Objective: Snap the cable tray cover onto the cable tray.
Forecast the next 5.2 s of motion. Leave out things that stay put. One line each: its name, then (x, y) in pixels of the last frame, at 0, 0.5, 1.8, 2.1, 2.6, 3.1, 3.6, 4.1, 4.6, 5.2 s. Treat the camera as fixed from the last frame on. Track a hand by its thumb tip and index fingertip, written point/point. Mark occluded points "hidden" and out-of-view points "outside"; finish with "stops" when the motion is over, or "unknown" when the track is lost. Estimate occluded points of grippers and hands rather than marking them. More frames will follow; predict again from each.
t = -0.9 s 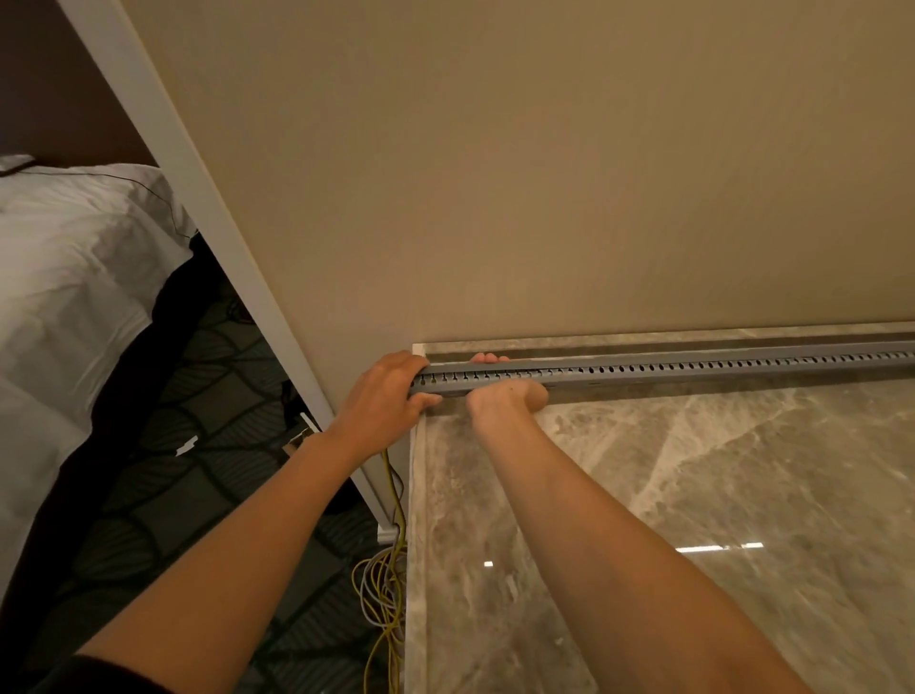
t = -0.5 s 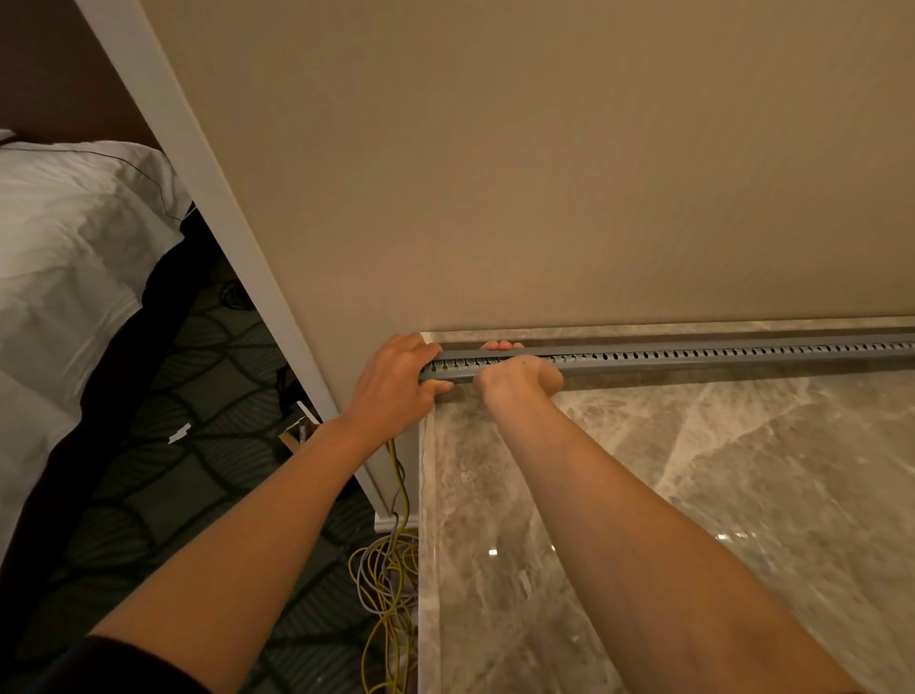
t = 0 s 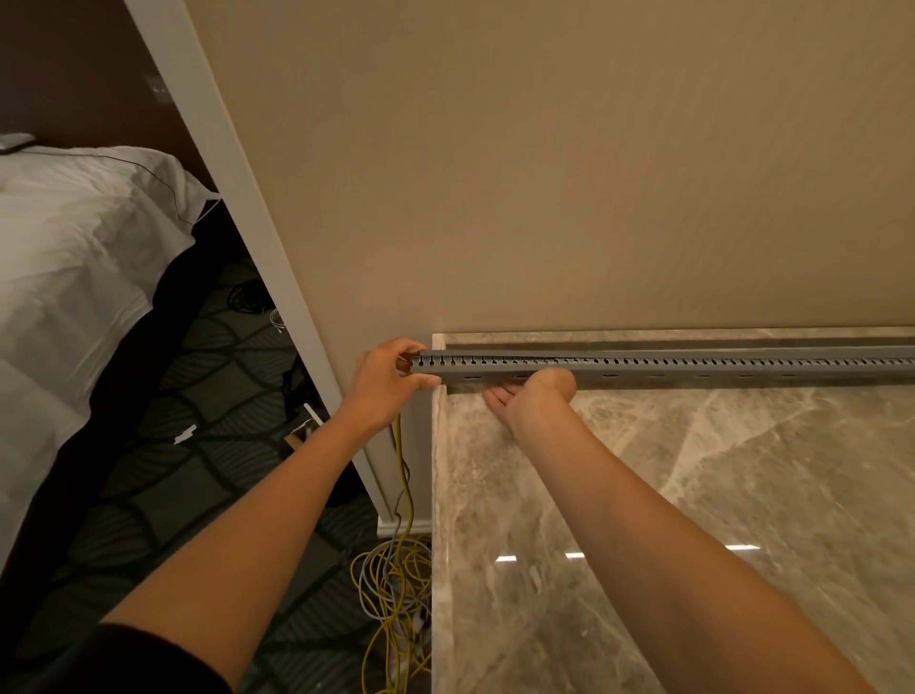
gray slotted cable tray: (686, 373) (682, 370) (674, 368) (685, 368) (697, 368) (762, 369) (747, 357) (746, 362) (779, 361) (788, 369)
long gray cable tray cover: (686, 355) (682, 352) (674, 350) (686, 351) (698, 351) (763, 351) (748, 344) (747, 348) (782, 349) (790, 356)
left hand: (440, 374)/(427, 344) (439, 368)/(436, 348) (426, 359)/(441, 345) (441, 371)/(443, 352) (441, 364)/(441, 345) (475, 367)/(468, 336) (463, 355)/(462, 326) (500, 346)/(489, 326) (589, 351)/(570, 330) (903, 363)/(883, 340)
right hand: (548, 380)/(515, 384) (492, 323)/(490, 343) (452, 365)/(448, 334) (454, 372)/(453, 349) (460, 373)/(460, 357) (537, 379)/(522, 349) (546, 350)/(546, 320) (574, 359)/(573, 330) (664, 358)/(652, 329) outside

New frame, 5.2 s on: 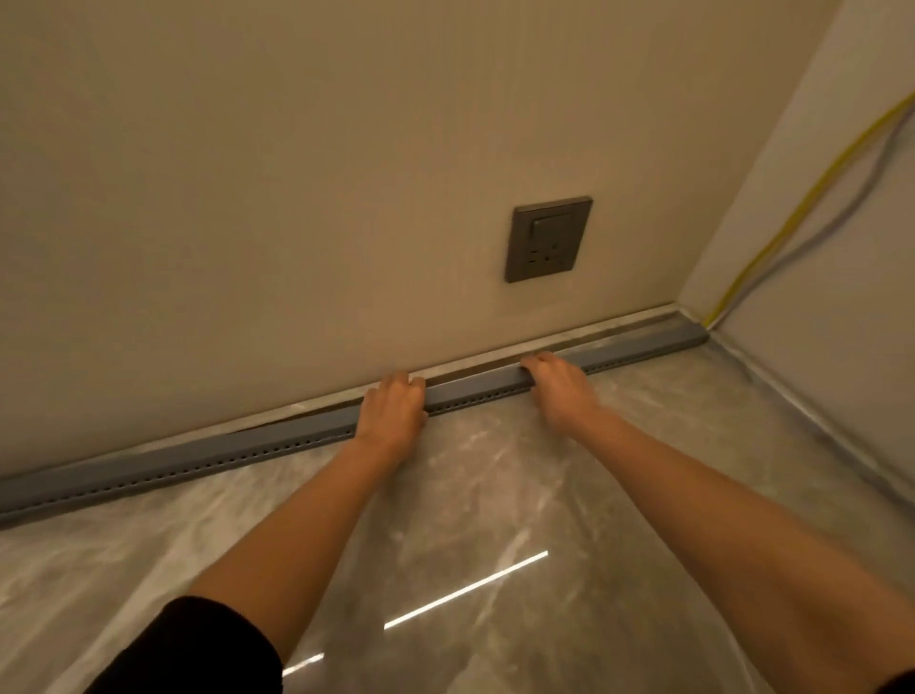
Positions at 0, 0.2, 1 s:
gray slotted cable tray: (322, 439) (368, 427) (388, 412)
long gray cable tray cover: (322, 425) (368, 412) (386, 398)
left hand: (421, 405)/(414, 384) (480, 386)/(475, 370) (466, 415)/(473, 394)
right hand: (538, 383)/(524, 361) (604, 357)/(587, 352) (624, 338)/(610, 336)

